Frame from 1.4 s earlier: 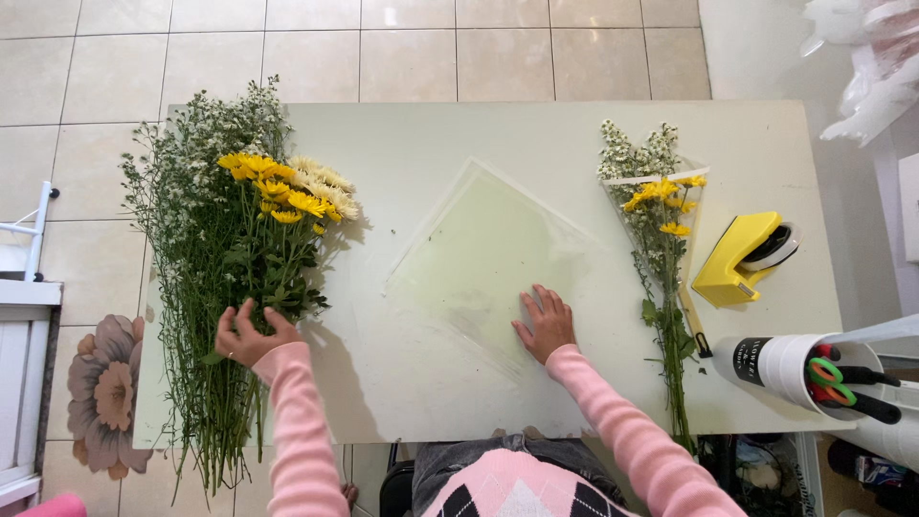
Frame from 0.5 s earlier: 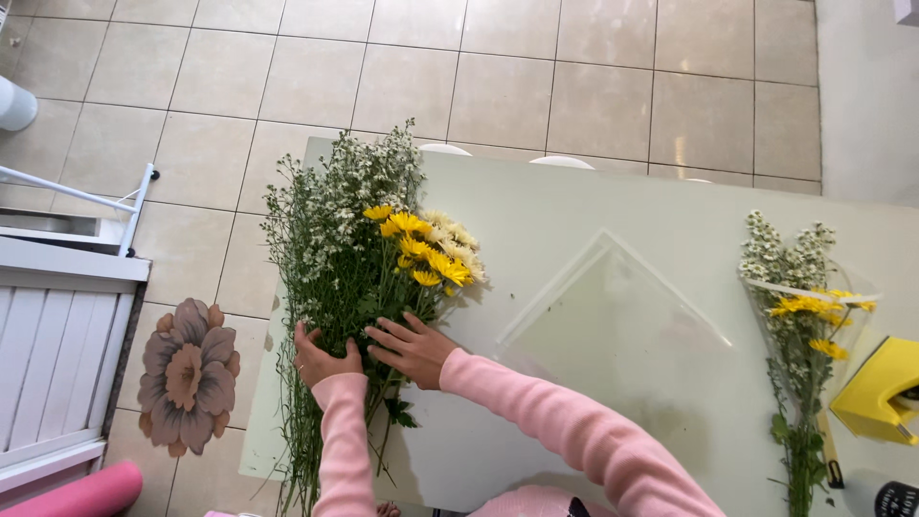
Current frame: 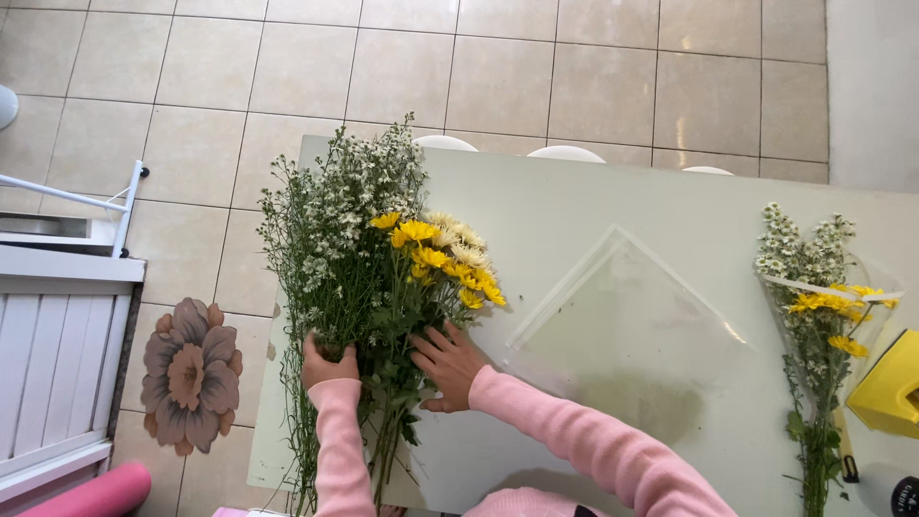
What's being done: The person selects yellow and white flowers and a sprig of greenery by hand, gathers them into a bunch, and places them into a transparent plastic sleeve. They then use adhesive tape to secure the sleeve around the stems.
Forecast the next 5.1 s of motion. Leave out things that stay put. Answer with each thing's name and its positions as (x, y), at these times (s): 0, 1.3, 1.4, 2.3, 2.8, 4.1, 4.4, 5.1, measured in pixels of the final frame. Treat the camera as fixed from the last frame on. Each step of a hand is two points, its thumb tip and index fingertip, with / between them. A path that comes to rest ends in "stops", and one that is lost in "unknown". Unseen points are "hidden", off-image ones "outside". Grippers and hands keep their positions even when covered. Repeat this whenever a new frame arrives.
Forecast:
bunch of small white flower sprigs: (345, 261) (326, 302) (348, 296) (448, 308) (463, 315) (594, 296) (587, 313) (619, 304)
left hand: (346, 348)/(313, 332) (328, 381)/(320, 372) (351, 385)/(341, 361) (417, 461)/(414, 414) (434, 434)/(413, 382) (353, 394)/(347, 406) (373, 421)/(368, 427) (345, 435)/(340, 428)
right hand: (422, 404)/(415, 355) (356, 430)/(348, 369) (362, 411)/(341, 377) (422, 393)/(406, 377) (403, 410)/(396, 401) (500, 353)/(499, 351) (487, 369)/(486, 370) (548, 388)/(543, 386)

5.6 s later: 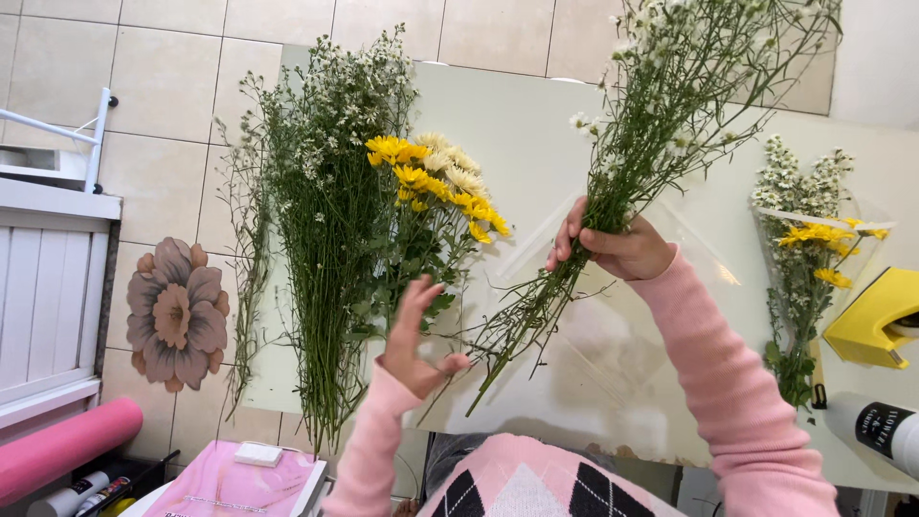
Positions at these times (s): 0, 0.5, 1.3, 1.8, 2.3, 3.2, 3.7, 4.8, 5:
bunch of small white flower sprigs: (646, 144) (590, 139) (534, 281) (536, 278) (545, 288) (553, 301) (593, 315) (559, 374) (562, 372)
left hand: (469, 363)/(445, 283) (559, 375)/(534, 309) (487, 334)/(457, 284) (469, 315)/(436, 316) (489, 323)/(498, 313) (508, 334)/(505, 341) (476, 342)/(473, 342) (547, 339)/(576, 297) (534, 344)/(578, 295)
right hand: (575, 240)/(567, 240) (559, 198)/(561, 215) (588, 363)/(627, 372) (593, 363)/(622, 369) (598, 378)/(616, 375) (596, 390)/(617, 393) (632, 404)/(656, 412) (625, 438)/(646, 430) (629, 435)/(655, 429)

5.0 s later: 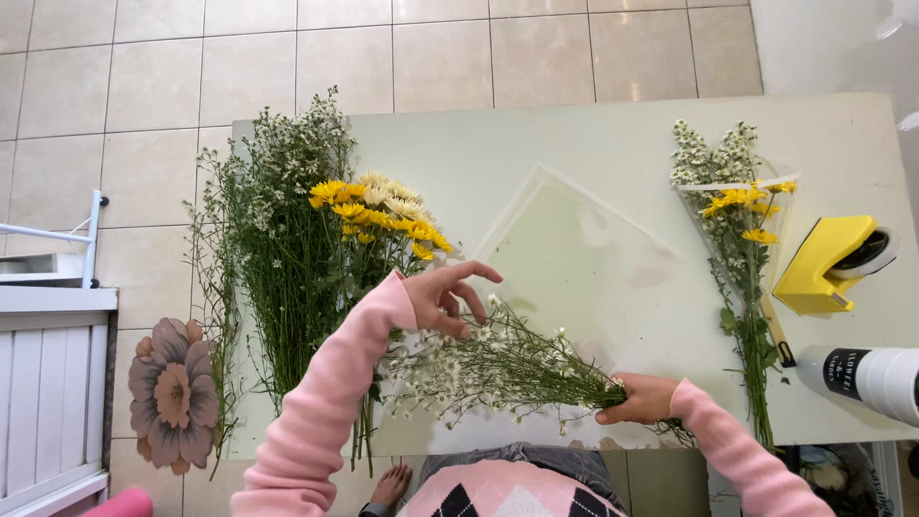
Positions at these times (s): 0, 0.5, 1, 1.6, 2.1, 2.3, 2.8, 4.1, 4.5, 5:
bunch of small white flower sprigs: (524, 371) (525, 359) (523, 353) (549, 313) (561, 294) (569, 296) (548, 302) (552, 254) stops
left hand: (464, 336)/(499, 285) (465, 294)/(470, 290) (481, 283)/(465, 287) (398, 212)/(391, 213) (543, 357)/(539, 357) (569, 349)/(551, 344) (596, 311)/(567, 313) (529, 341)/(532, 319) (564, 319)/(560, 311) (575, 297)/(564, 307)
right hand: (596, 420)/(619, 410) (596, 415)/(625, 404) (593, 410)/(614, 398) (614, 393)/(638, 394) (586, 352)/(602, 373) (592, 369)/(610, 369) (593, 378)/(599, 349) (590, 297)/(594, 297) (586, 295)/(586, 299) (577, 324)/(590, 300)

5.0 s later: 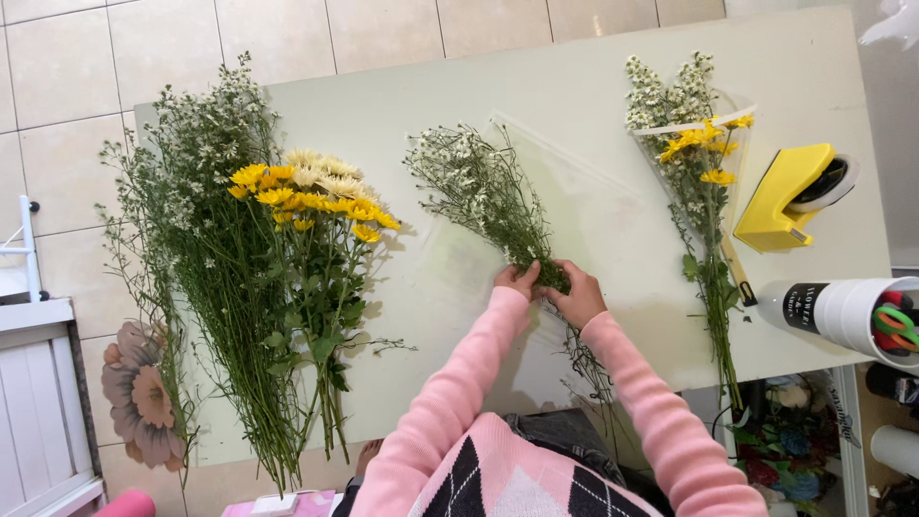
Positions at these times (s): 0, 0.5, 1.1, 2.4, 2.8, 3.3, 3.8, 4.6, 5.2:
yellow chrysanthemum stem with small blooms: (347, 269) (347, 269) (333, 282) (376, 303) (404, 285) (405, 284) (402, 281) (380, 279) (366, 280)
yellow chrysanthemum stem with large blooms: (280, 241) (280, 241) (280, 241) (280, 241) (280, 241) (280, 247) (239, 256) (302, 336) (312, 368)
left hand: (537, 259)/(528, 270) (408, 284)/(409, 286) (341, 300)/(340, 298) (378, 327)/(375, 326) (354, 313)/(356, 305) (308, 288)/(283, 283) (265, 301)/(260, 297) (325, 363)/(312, 363) (321, 366)/(315, 367)
right hand: (540, 289)/(552, 261) (544, 262)/(569, 227) (406, 321)/(404, 303) (388, 340)/(396, 302) (404, 293)/(408, 298) (407, 295)/(411, 300) (402, 290)/(407, 294) (377, 296)/(382, 296) (359, 295)/(372, 295)

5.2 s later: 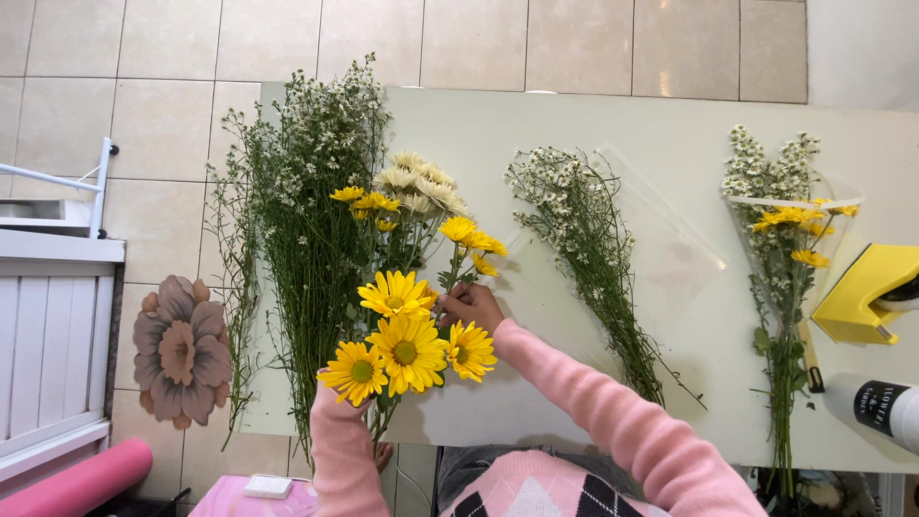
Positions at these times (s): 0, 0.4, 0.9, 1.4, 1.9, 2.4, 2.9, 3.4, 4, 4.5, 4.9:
yellow chrysanthemum stem with large blooms: (395, 359) (316, 272) (3, 463) (226, 258) (567, 268) (649, 380) (665, 354) (608, 282) (598, 271) stops
left hand: (398, 359)/(394, 359) (334, 333)/(333, 324) (74, 484)/(91, 462) (355, 332)/(334, 314) (601, 304)/(570, 289) (651, 395)/(631, 364) (657, 372)/(649, 344) (565, 301)/(556, 285) (605, 301)/(561, 283) (599, 303)/(559, 282) (596, 307)/(569, 289)
right hand: (437, 297)/(448, 299) (430, 292)/(437, 293) (432, 285)/(436, 289) (470, 341)/(453, 296) (621, 351)/(622, 346) (663, 452)/(652, 442) (672, 411)/(661, 410) (611, 319)/(610, 318) (605, 314)/(604, 311) (593, 325)/(608, 295) (598, 321)/(600, 310)

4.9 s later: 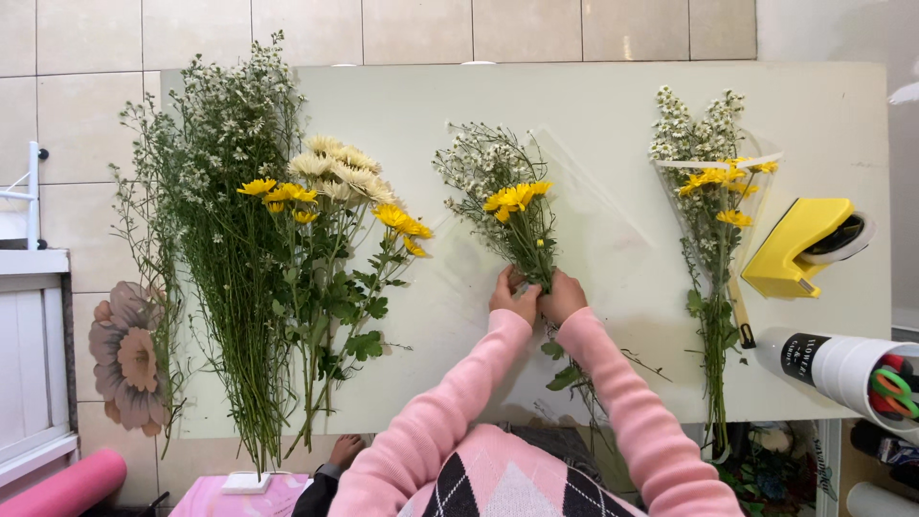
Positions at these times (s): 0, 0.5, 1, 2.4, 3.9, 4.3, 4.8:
bunch of small white flower sprigs: (510, 220) (519, 250) (514, 274) (574, 232) (538, 201) stops
yellow chrysanthemum stem with large blooms: (531, 244) (583, 303) (566, 346) (606, 274) (578, 225) (546, 244) (546, 238)
transparent plastic sleeve: (543, 233) (543, 233) (543, 233) (522, 258) (518, 237) stops
left hand: (538, 283)/(512, 266) (479, 254)/(492, 268) (490, 255)/(489, 262) (509, 298)/(509, 258) (555, 280)/(531, 276) (552, 290)/(525, 270) (550, 285)/(543, 282)
right hand: (541, 296)/(544, 285) (557, 356)/(560, 361) (562, 377)/(556, 361) (575, 337)/(578, 337) (571, 272)/(577, 264) (554, 291)/(554, 278) (546, 283)/(553, 280)

